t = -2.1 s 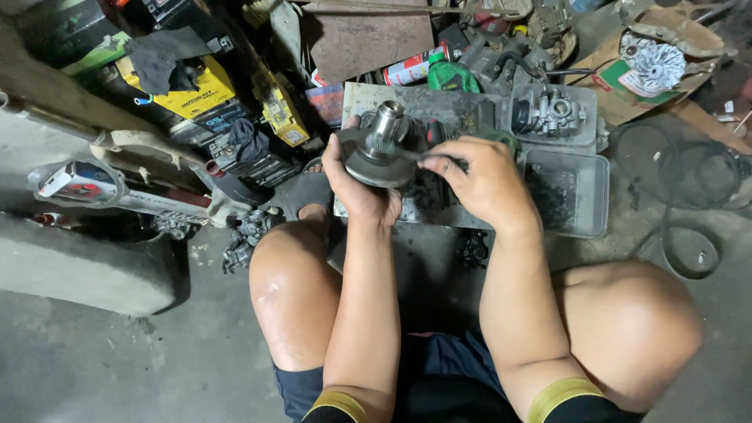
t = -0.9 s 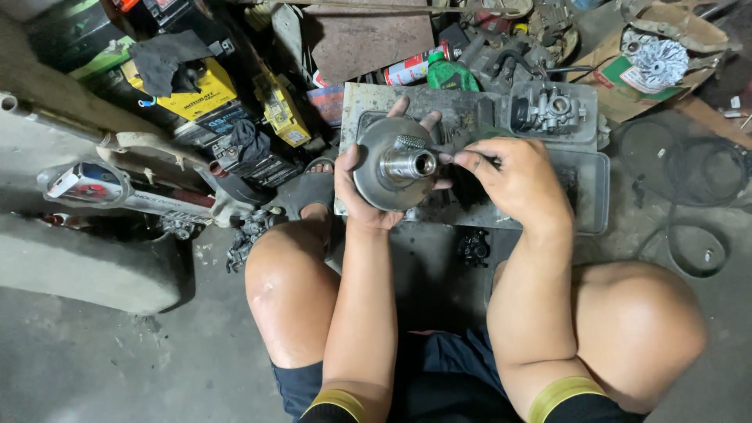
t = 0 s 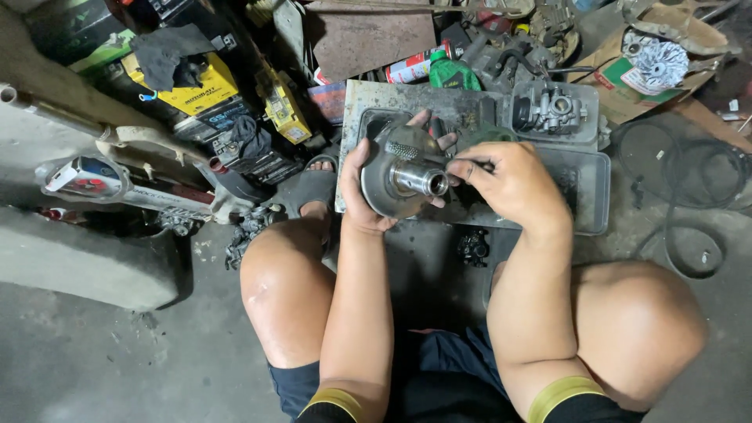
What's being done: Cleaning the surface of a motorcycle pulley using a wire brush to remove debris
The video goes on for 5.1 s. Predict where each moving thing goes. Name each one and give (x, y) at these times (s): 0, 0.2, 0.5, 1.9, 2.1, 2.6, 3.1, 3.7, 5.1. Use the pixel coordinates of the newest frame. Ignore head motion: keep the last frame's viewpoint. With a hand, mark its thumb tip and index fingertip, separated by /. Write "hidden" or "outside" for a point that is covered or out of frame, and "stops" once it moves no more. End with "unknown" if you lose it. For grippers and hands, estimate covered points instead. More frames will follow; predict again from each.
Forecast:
steel pulley half with hollow shaft: (403, 173) (403, 173) (399, 171) (350, 152) (341, 154) (340, 153) (348, 154) (357, 155) (382, 162)
small wire brush with dark handle: (444, 160) (450, 135) (454, 129) (422, 164) (435, 163) (401, 183) (417, 163) (437, 173) (440, 141)
left hand: (361, 139)/(422, 109) (361, 139)/(421, 115) (355, 146)/(411, 112) (297, 151)/(337, 93) (286, 156)/(321, 96) (286, 161)/(315, 103) (290, 154)/(336, 93) (295, 144)/(350, 92) (330, 140)/(387, 98)
right hand: (450, 160)/(453, 166) (462, 145)/(462, 151) (464, 137)/(467, 140) (438, 170)/(432, 166) (461, 171)/(457, 165) (427, 193)/(415, 179) (443, 177)/(433, 160) (462, 187)/(451, 169) (464, 162)/(464, 145)

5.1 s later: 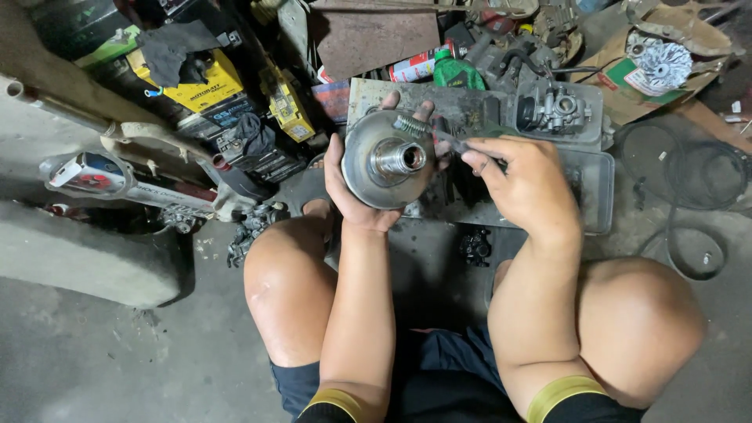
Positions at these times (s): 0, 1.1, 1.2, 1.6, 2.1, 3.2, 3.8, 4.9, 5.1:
steel pulley half with hollow shaft: (389, 159) (388, 159) (387, 159) (391, 159) (386, 157) (378, 159) (367, 156) stops
small wire brush with dark handle: (448, 139) (432, 140) (439, 131) (436, 134) (445, 132) (442, 146) (454, 145) (432, 160) (432, 181)
left hand: (337, 136)/(395, 94) (335, 136)/(391, 92) (336, 137)/(387, 92) (341, 140)/(388, 92) (329, 138)/(383, 88) (319, 145)/(377, 88) (307, 143)/(360, 84) (305, 153)/(342, 95) (308, 152)/(346, 92)
right hand: (471, 160)/(472, 143) (453, 161)/(451, 141) (458, 155)/(458, 135) (455, 156)/(453, 137) (466, 154)/(462, 136) (465, 166)/(465, 146) (475, 165)/(477, 149) (454, 176)/(457, 161) (456, 195)/(452, 180)

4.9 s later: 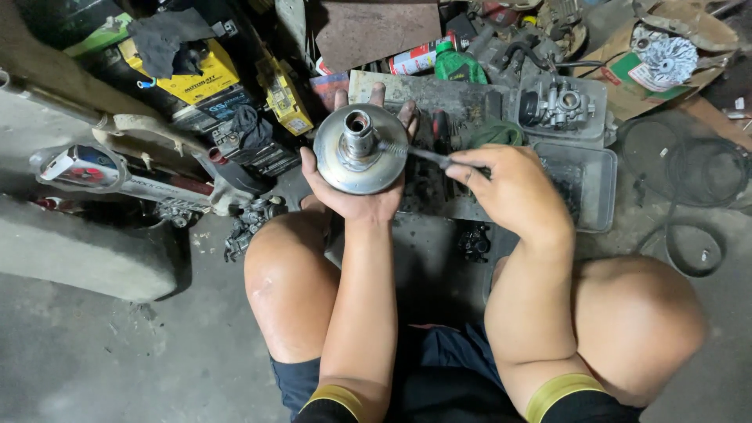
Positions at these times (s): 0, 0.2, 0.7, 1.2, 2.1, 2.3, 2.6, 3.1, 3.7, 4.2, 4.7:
steel pulley half with hollow shaft: (361, 148) (362, 148) (374, 150) (391, 158) (408, 164) (414, 165) (416, 167) (422, 157) (393, 143) (348, 141) (349, 140)
small wire brush with dark handle: (432, 156) (432, 177) (451, 173) (467, 136) (500, 101) (486, 108) (462, 120) (499, 95) (495, 83) (419, 172) (413, 170)
left hand: (303, 149)/(342, 89) (306, 147)/(345, 86) (314, 138)/(369, 79) (332, 134)/(403, 87) (353, 119)/(431, 98) (354, 122)/(431, 105) (366, 121)/(433, 113) (361, 116)/(438, 113) (329, 133)/(387, 98) (278, 150)/(331, 89) (284, 150)/(340, 87)
right hand: (455, 173)/(458, 158) (457, 192)/(453, 177) (473, 183)/(466, 172) (489, 156)/(490, 139) (502, 140)/(517, 115) (451, 157)/(464, 130) (429, 165)/(448, 137) (456, 130)/(474, 138) (487, 108)/(473, 119) (436, 170)/(435, 174) (414, 166)/(419, 158)

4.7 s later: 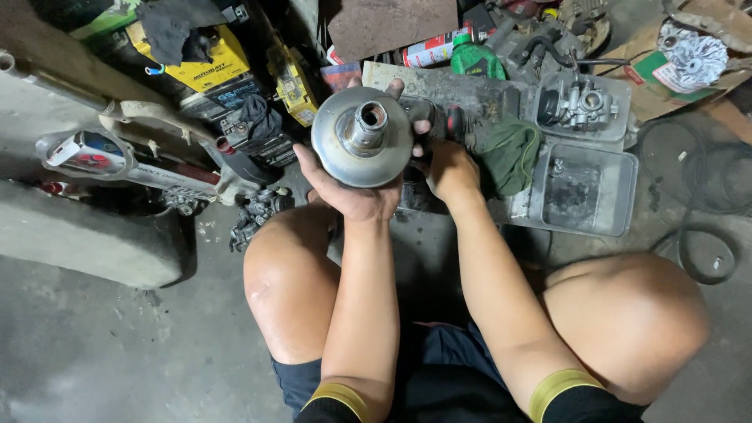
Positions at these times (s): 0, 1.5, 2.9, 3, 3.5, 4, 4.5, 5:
steel pulley half with hollow shaft: (362, 136) (396, 146) (426, 161) (425, 161) (420, 156) (411, 152) (399, 148) (398, 147)
small wire brush with dark handle: (423, 168) (457, 139) (456, 149) (459, 135) (477, 121) (471, 123) (462, 124) (472, 121)
left hand: (295, 144)/(355, 81) (331, 136)/(415, 86) (351, 129)/(445, 129) (351, 124)/(447, 125) (347, 130)/(418, 120) (341, 120)/(423, 110) (331, 144)/(383, 109) (328, 146)/(374, 106)
right hand: (425, 164)/(429, 156) (480, 152)/(489, 143) (470, 151)/(479, 159) (476, 136)/(484, 146) (491, 134)/(499, 147) (490, 136)/(491, 149) (479, 140)/(486, 148) (488, 137)/(488, 150)

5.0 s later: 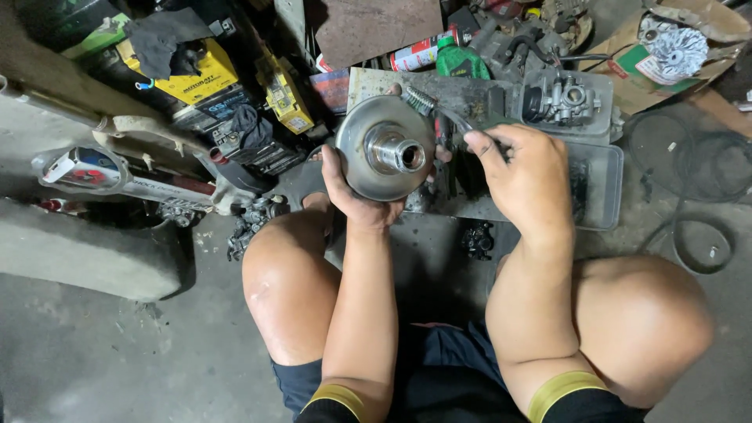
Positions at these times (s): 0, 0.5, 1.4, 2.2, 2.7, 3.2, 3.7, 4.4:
steel pulley half with hollow shaft: (385, 148) (390, 150) (387, 153) (376, 151) (379, 151) (381, 152) (371, 145) (364, 143)
small wire brush with dark handle: (457, 120) (450, 126) (445, 141) (460, 127) (450, 144) (462, 152) (450, 169) (439, 172)
left hand: (316, 150)/(361, 109) (315, 149)/(398, 98) (314, 149)/(404, 91) (306, 147)/(382, 86) (311, 146)/(389, 88) (315, 138)/(392, 90) (312, 137)/(387, 89) (296, 142)/(358, 89)
right hand: (473, 135)/(475, 148) (467, 137)/(472, 144) (460, 148)/(467, 153) (478, 142)/(484, 150) (470, 156)/(476, 155) (480, 162)/(483, 163) (470, 175)/(474, 175) (453, 176)/(459, 173)

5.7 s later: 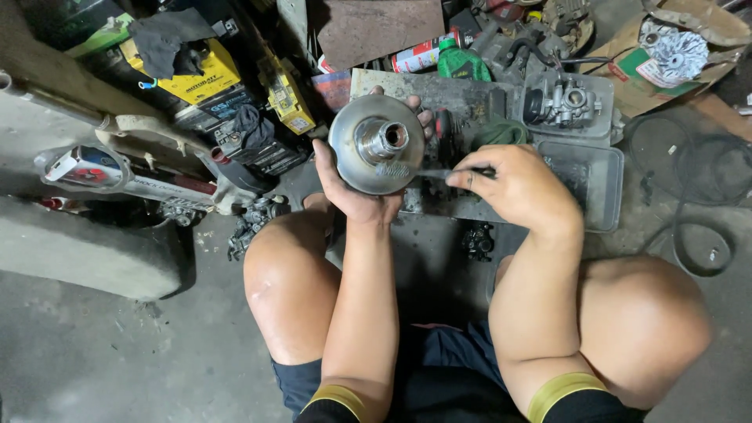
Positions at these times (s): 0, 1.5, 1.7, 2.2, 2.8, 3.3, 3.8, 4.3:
steel pulley half with hollow shaft: (376, 143) (379, 145) (390, 148) (426, 174) (433, 180) (430, 173) (429, 174) (420, 166)
small wire brush with dark handle: (435, 173) (458, 144) (457, 142) (453, 154) (456, 151) (465, 157) (473, 147) (475, 136)
left hand: (310, 141)/(373, 91) (308, 144)/(372, 91) (321, 137)/(389, 98) (370, 124)/(441, 128) (381, 122)/(454, 138) (362, 116)/(447, 131) (363, 117)/(451, 124) (354, 126)/(435, 121)
right hand: (453, 179)/(457, 178) (475, 150)/(477, 160) (472, 148)/(475, 151) (470, 160)/(475, 162) (479, 156)/(476, 163) (487, 163)/(488, 167) (487, 156)/(489, 160) (489, 145)/(498, 143)

